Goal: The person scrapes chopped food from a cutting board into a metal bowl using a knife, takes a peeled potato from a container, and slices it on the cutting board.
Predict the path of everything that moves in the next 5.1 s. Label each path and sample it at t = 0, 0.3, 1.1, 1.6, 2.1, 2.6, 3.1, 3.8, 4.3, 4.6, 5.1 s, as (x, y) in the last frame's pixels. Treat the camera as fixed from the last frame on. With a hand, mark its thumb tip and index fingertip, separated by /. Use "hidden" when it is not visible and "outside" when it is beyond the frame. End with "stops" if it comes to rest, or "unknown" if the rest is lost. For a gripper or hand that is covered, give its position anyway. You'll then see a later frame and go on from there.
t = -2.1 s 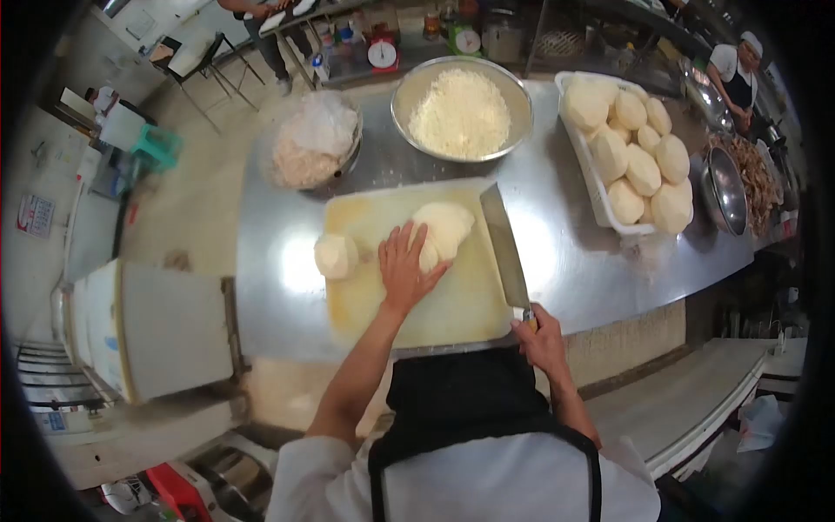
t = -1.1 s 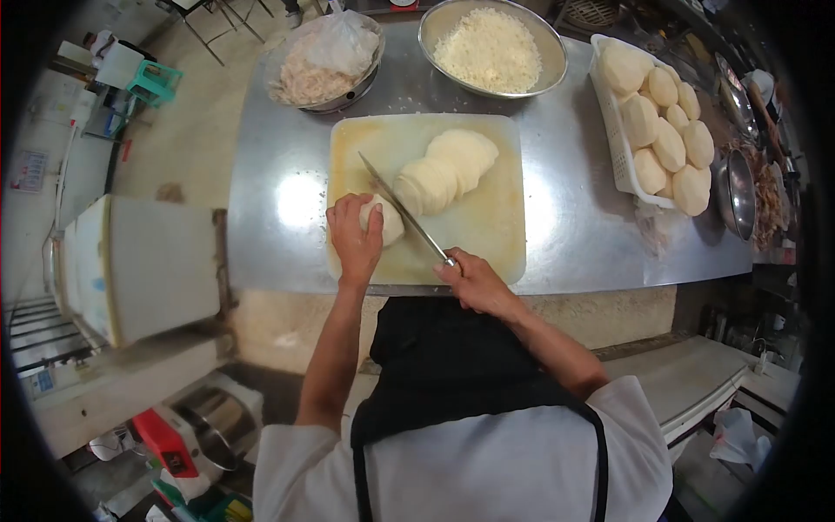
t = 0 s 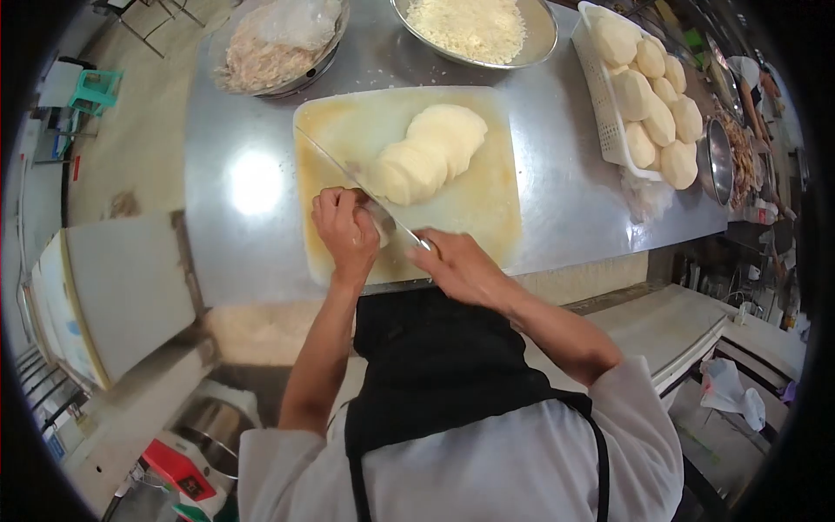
cleaver with wooden handle: (376, 200) (370, 199) (376, 205) (383, 210) (368, 207) (381, 217) (378, 215) (372, 219) (371, 216) (379, 222) (353, 219)
peeled potato chunk: (369, 222) (370, 223) (371, 224) (372, 225) (366, 225) (366, 223) (366, 226) (360, 225) (360, 226) (361, 224) (349, 244)
left hand: (357, 210)/(361, 200) (354, 210)/(359, 201) (352, 209)/(359, 204) (352, 213)/(357, 207) (351, 214)/(356, 210) (352, 215)/(357, 211) (351, 214)/(354, 210) (351, 214)/(356, 208) (351, 213)/(355, 209) (352, 217)/(352, 209) (355, 244)/(332, 226)
right hand: (410, 248)/(415, 241) (403, 243)/(409, 239) (402, 246)/(408, 248) (413, 260)/(421, 258) (401, 256)/(409, 251) (413, 265)/(422, 265) (411, 266)/(419, 264) (417, 281)/(426, 282) (411, 274)/(418, 273) (411, 276)/(422, 279) (384, 278)/(395, 251)

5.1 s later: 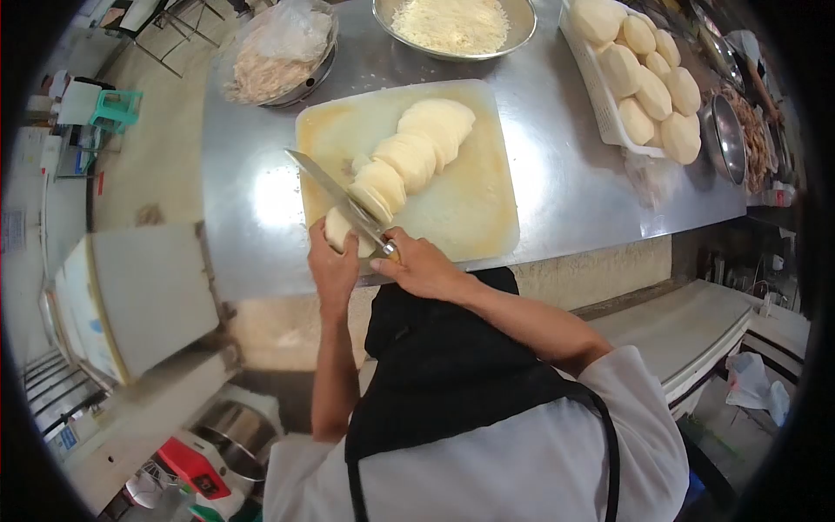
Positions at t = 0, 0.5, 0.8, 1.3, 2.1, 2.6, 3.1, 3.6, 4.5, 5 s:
cleaver with wooden handle: (347, 209) (363, 210) (376, 212) (362, 206) (348, 200) (354, 214) (342, 204) (343, 213) (343, 218) (337, 216)
left hand: (351, 232)/(330, 217) (323, 244)/(311, 223) (337, 225)/(337, 211) (340, 216)/(343, 200) (340, 215)/(340, 204) (341, 218)/(341, 207) (338, 218)/(337, 207) (338, 222)/(337, 211) (337, 225)/(335, 215) (333, 233)/(331, 223)
right hand: (376, 262)/(390, 239) (398, 252)/(410, 246) (415, 259)/(424, 249) (394, 253)/(405, 255) (374, 246)/(389, 251) (378, 258)/(392, 265) (369, 252)/(386, 258) (374, 263)/(389, 269) (366, 264)/(381, 267) (361, 258)/(375, 258)

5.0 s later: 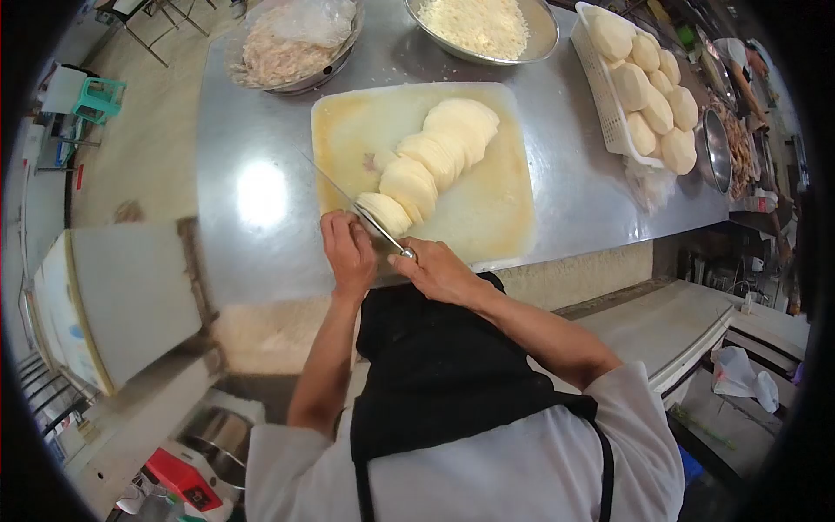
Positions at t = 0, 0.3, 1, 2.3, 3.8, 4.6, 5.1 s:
cleaver with wooden handle: (364, 213) (371, 224) (374, 230) (348, 216) (354, 226) (512, 166) (531, 187)
row of potato slices: (429, 161) (429, 161) (429, 161) (429, 161) (429, 161) (425, 155) (404, 155)
left hand: (356, 231)/(355, 221) (358, 237)/(360, 226) (358, 237)/(358, 226) (357, 242)/(355, 236) (356, 245)/(356, 238) (423, 220)/(391, 169) (496, 149)/(493, 103)
right hand: (393, 259)/(402, 259) (414, 286)/(421, 282) (402, 276)/(414, 277) (380, 265)/(391, 261) (387, 283)/(400, 284) (517, 242)/(510, 232) (546, 239)/(528, 248)

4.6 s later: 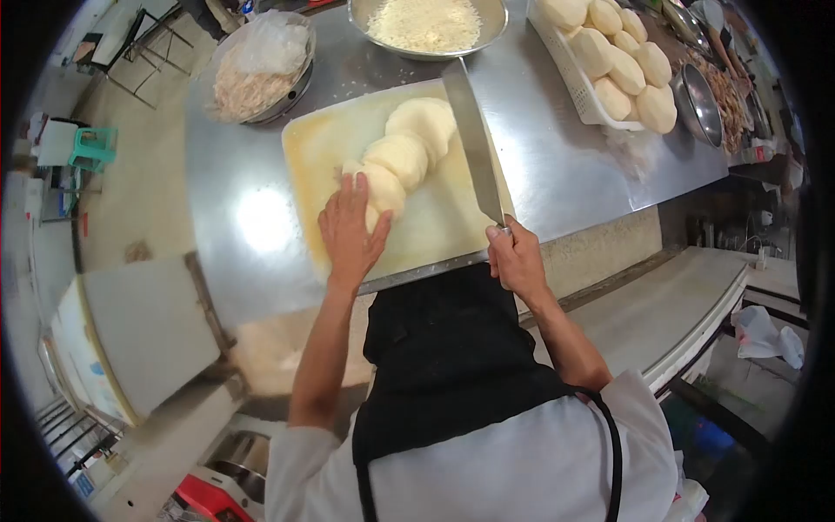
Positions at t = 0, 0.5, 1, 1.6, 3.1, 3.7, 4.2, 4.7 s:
cleaver with wooden handle: (476, 154) (502, 173) (502, 157) (458, 158) (460, 145) (460, 145) (460, 145) (467, 136)
row of potato slices: (398, 159) (395, 157) (402, 161) (396, 176) (396, 167) (393, 173) (399, 169) (388, 178)
white basket of peeled potatoes: (604, 57) (604, 57) (604, 57) (604, 57) (604, 57) (609, 68) (614, 106) (609, 98)
left hand: (396, 222)/(357, 178) (461, 141)/(450, 96) (441, 167)/(449, 129) (380, 171)/(367, 146) (361, 188)/(340, 170) (362, 187)/(342, 170) (399, 208)/(360, 161) (383, 227)/(335, 181)
right hand: (487, 229)/(483, 220) (522, 222)/(507, 234) (526, 208)/(520, 206) (484, 221)/(499, 200) (640, 145)/(643, 142) (623, 130)/(614, 136) (620, 186)/(606, 190) (505, 208)/(509, 173)

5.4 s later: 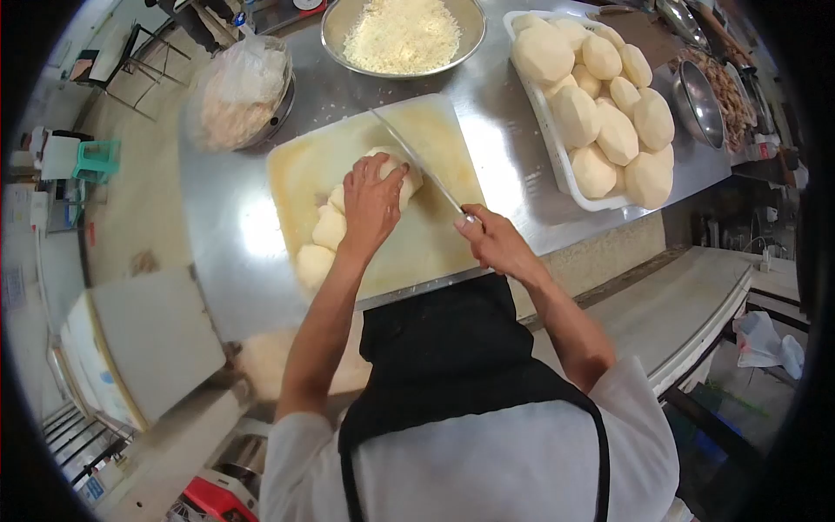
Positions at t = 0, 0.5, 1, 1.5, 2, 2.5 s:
cleaver with wooden handle: (427, 172) (418, 167) (413, 160) (411, 157) (412, 159) (401, 158)
right hand: (456, 220)/(461, 217) (449, 216)/(455, 210) (444, 207)/(449, 212) (441, 202)/(446, 217) (440, 205)/(446, 206) (431, 205)/(437, 209)

